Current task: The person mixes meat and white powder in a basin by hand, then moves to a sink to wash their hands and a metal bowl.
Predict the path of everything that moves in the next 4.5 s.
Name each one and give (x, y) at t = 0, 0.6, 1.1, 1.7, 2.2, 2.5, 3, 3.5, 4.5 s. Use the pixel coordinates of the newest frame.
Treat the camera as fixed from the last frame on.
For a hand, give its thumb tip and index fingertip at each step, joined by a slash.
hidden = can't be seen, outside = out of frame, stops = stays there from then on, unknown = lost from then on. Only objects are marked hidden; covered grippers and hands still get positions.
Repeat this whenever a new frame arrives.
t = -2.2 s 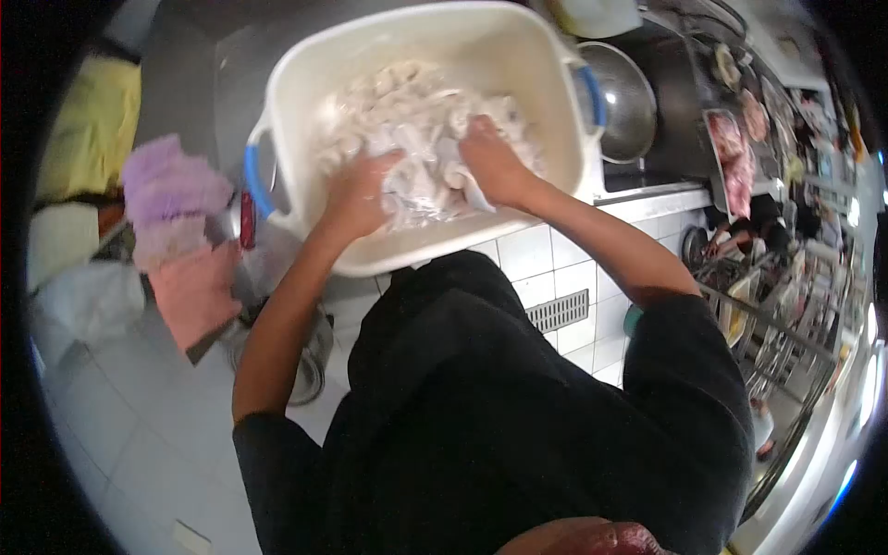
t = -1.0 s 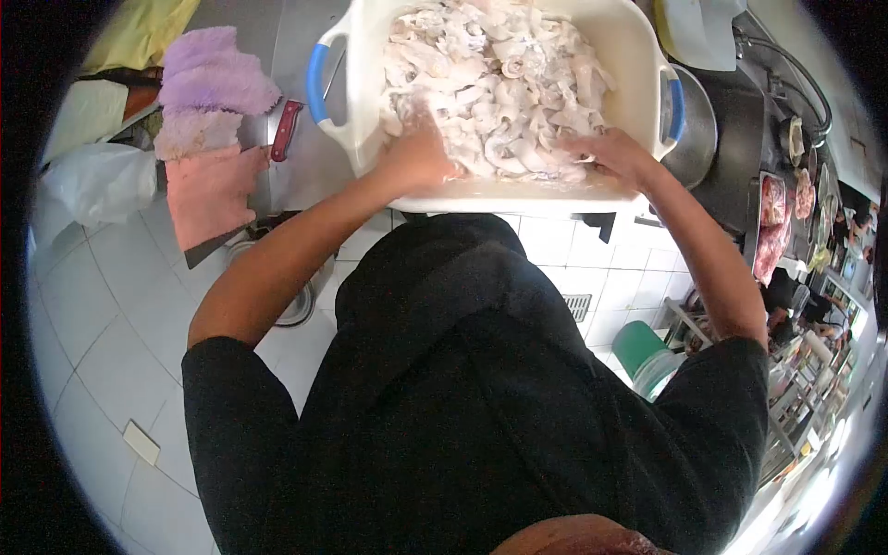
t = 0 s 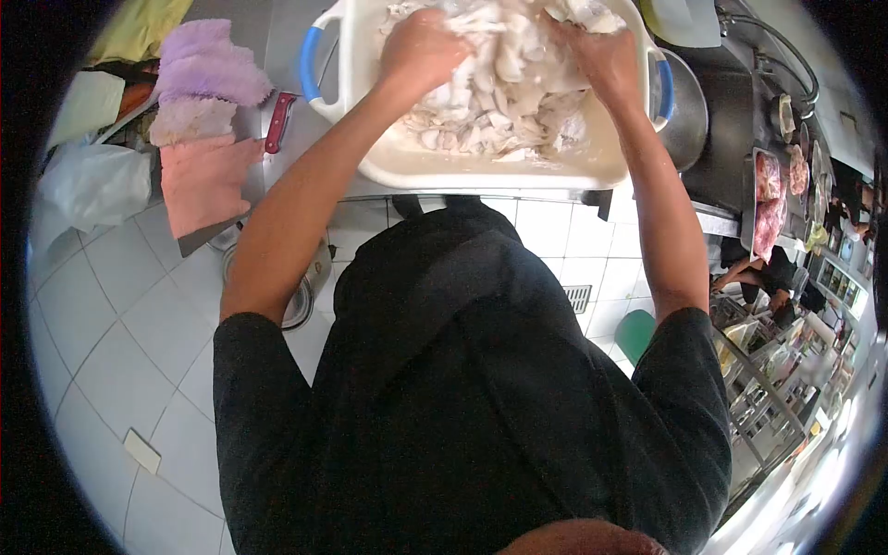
pile of pale meat strips: (497, 76) (472, 52) (498, 74) (473, 64) (491, 74) (481, 78) (480, 65) (487, 82) (492, 79)
left hand: (458, 63)/(442, 39) (498, 110)/(472, 108) (475, 59)/(447, 66) (497, 132)/(483, 118) (475, 58)/(446, 42) (467, 96)/(431, 107) (499, 121)/(477, 125) (455, 51)/(440, 56) (493, 77)/(478, 56)
right hand: (563, 35)/(567, 21) (476, 86)/(463, 93) (565, 46)/(570, 19) (492, 89)/(470, 98) (534, 33)/(547, 28) (558, 58)/(560, 74) (490, 113)/(482, 125) (548, 31)/(551, 31) (524, 83)/(516, 81)

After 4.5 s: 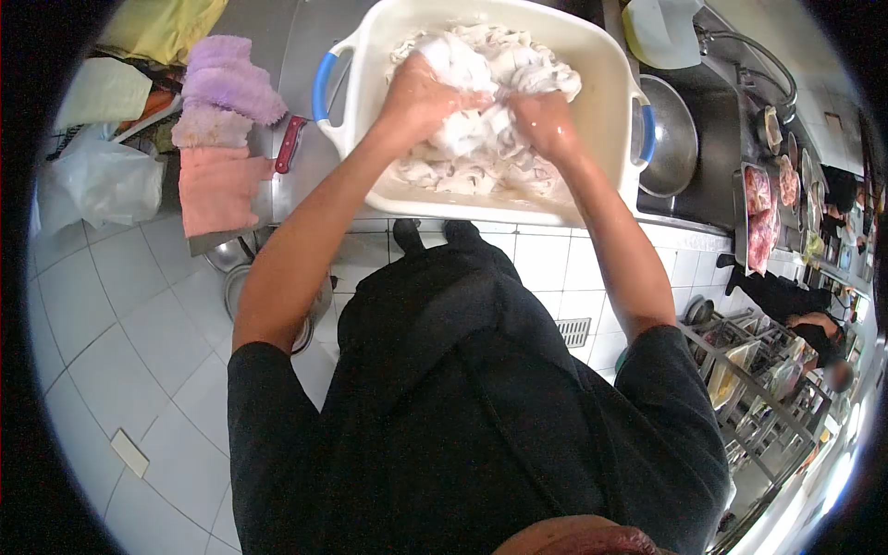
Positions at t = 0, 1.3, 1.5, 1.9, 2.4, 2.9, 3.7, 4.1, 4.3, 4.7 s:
left hand: (485, 101)/(472, 82) (453, 74)/(431, 83) (449, 42)/(430, 59) (463, 43)/(463, 52) (469, 118)/(469, 80) (451, 179)/(458, 161) (439, 27)/(438, 41) (472, 24)/(477, 35) (482, 24)/(486, 32) (454, 168)/(472, 127)
right hand: (514, 108)/(508, 106) (529, 95)/(536, 90) (542, 78)/(546, 79) (528, 42)/(517, 41) (506, 120)/(514, 107) (501, 159)/(503, 152) (561, 65)/(559, 66) (544, 46)/(524, 44) (541, 49)/(525, 44) (494, 177)/(488, 138)

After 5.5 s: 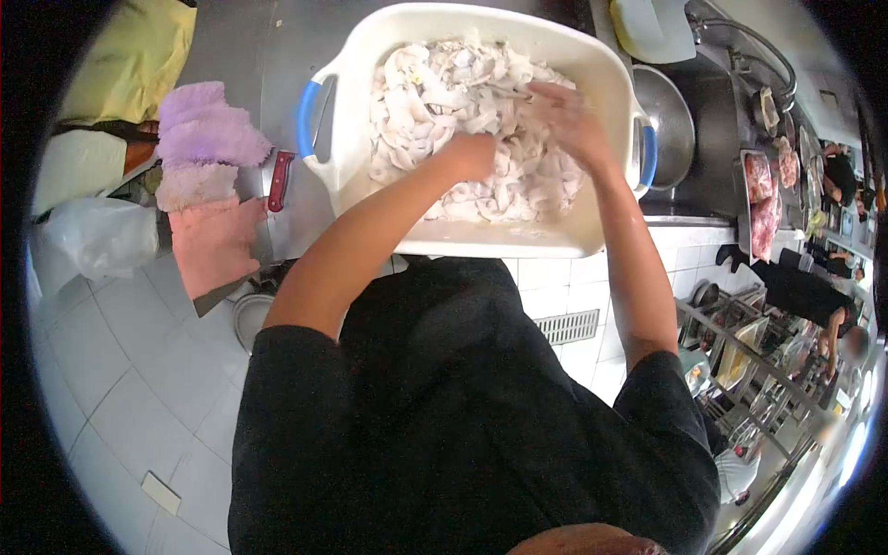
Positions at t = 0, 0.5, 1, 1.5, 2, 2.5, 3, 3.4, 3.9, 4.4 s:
pile of pale meat strips: (475, 122) (479, 132) (465, 139) (462, 154) (481, 147) (540, 141) stops
small pale yellowish scrap: hidden hidden hidden (459, 92) (558, 149) (730, 329) (684, 389) (695, 409) (729, 439) hidden
left hand: (478, 166)/(498, 140) (444, 99)/(424, 41) (419, 105)/(417, 61) (406, 123)/(408, 78) (425, 129)/(414, 85) (421, 146)/(415, 104) (503, 169)/(485, 136) (530, 181)/(509, 156) (584, 211)/(559, 193) (561, 197)/(539, 189)
right hand: (534, 109)/(528, 89) (547, 68)/(540, 70) (437, 90)/(429, 78) (456, 91)/(460, 84) (573, 166)/(564, 156) (729, 337)/(731, 326) (683, 392)/(685, 388) (697, 412)/(698, 411) (728, 441)/(727, 440) (719, 435)/(719, 434)

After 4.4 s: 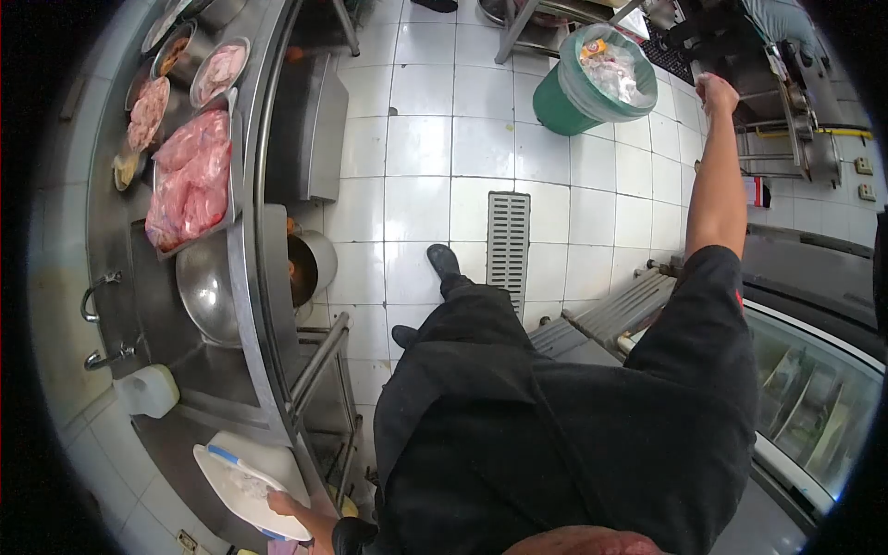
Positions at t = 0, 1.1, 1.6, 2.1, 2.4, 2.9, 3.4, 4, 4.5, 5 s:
pile of pale meat strips: (247, 484) (262, 483) (268, 481) (266, 500) (265, 494) (256, 486) (263, 476) (265, 513) (259, 476) (261, 481)
left hand: (268, 484)/(271, 488) (281, 481)/(264, 479) (254, 499)/(260, 500) (256, 511)/(250, 503) (292, 501)/(276, 490) (280, 496)/(278, 488) (233, 497)/(235, 482) (281, 521)/(270, 510) (273, 485)/(266, 478) (237, 498)/(237, 486)
right hand: (702, 75)/(699, 74) (251, 523)/(243, 512) (248, 493)/(243, 487) (244, 504)/(245, 494) (279, 489)/(268, 478) (269, 482)/(266, 477) (221, 455)/(228, 453) (270, 512)/(256, 499) (261, 470)/(252, 465) (221, 459)/(224, 448)

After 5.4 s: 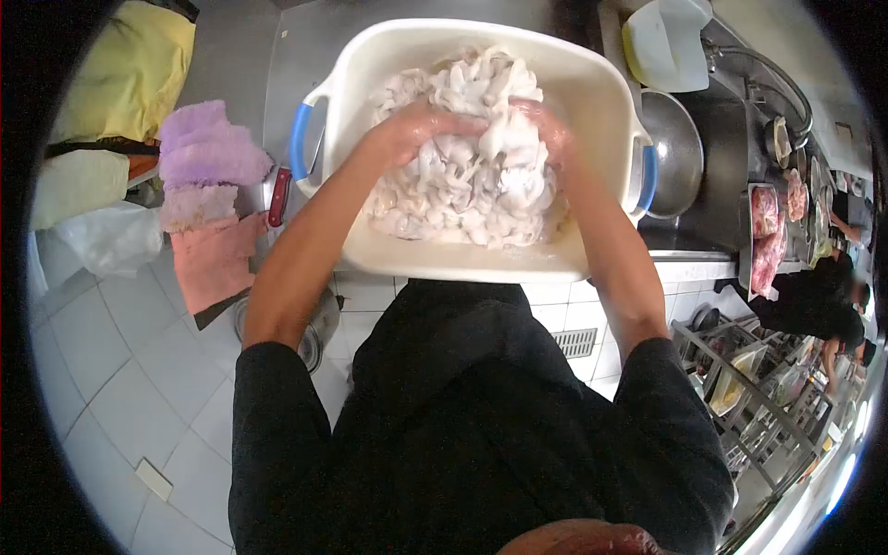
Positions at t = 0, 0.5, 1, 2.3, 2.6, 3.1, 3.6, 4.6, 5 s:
pile of pale meat strips: (472, 153) (466, 163) (461, 162) (467, 153) (471, 138) (464, 159) (466, 152) (462, 168) (471, 149)
left hand: (484, 124)/(484, 111) (438, 146)/(430, 111) (441, 254)/(416, 214) (448, 212)/(416, 197) (485, 191)/(472, 191) (460, 122)/(425, 92) (438, 212)/(416, 195) (418, 103)/(403, 112) (485, 186)/(472, 173)
right hand: (509, 102)/(493, 101) (516, 130)/(520, 123) (518, 244)/(527, 215) (531, 165)/(543, 162) (450, 164)/(450, 150) (490, 97)/(497, 91) (529, 167)/(539, 161) (514, 96)/(526, 89) (504, 151)/(493, 156)

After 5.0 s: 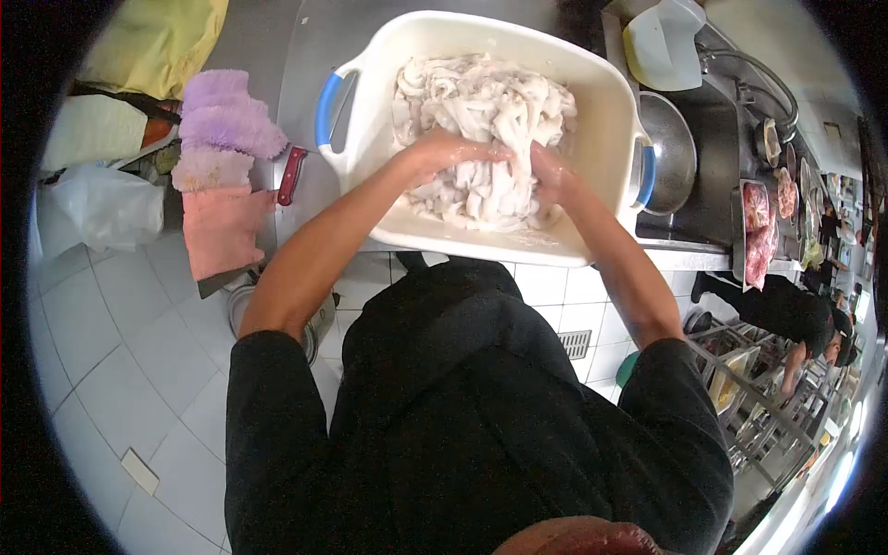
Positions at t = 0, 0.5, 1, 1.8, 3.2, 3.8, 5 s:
left hand: (504, 158)/(487, 151) (468, 130)/(460, 100) (443, 171)/(429, 159) (432, 96)/(429, 87) (462, 179)/(459, 175) (471, 157)/(462, 126) (430, 155)/(439, 137)
right hand: (515, 137)/(502, 143) (527, 130)/(528, 122) (460, 195)/(474, 158) (556, 109)/(559, 93) (501, 178)/(506, 174) (577, 117)/(578, 106) (491, 147)/(495, 140)

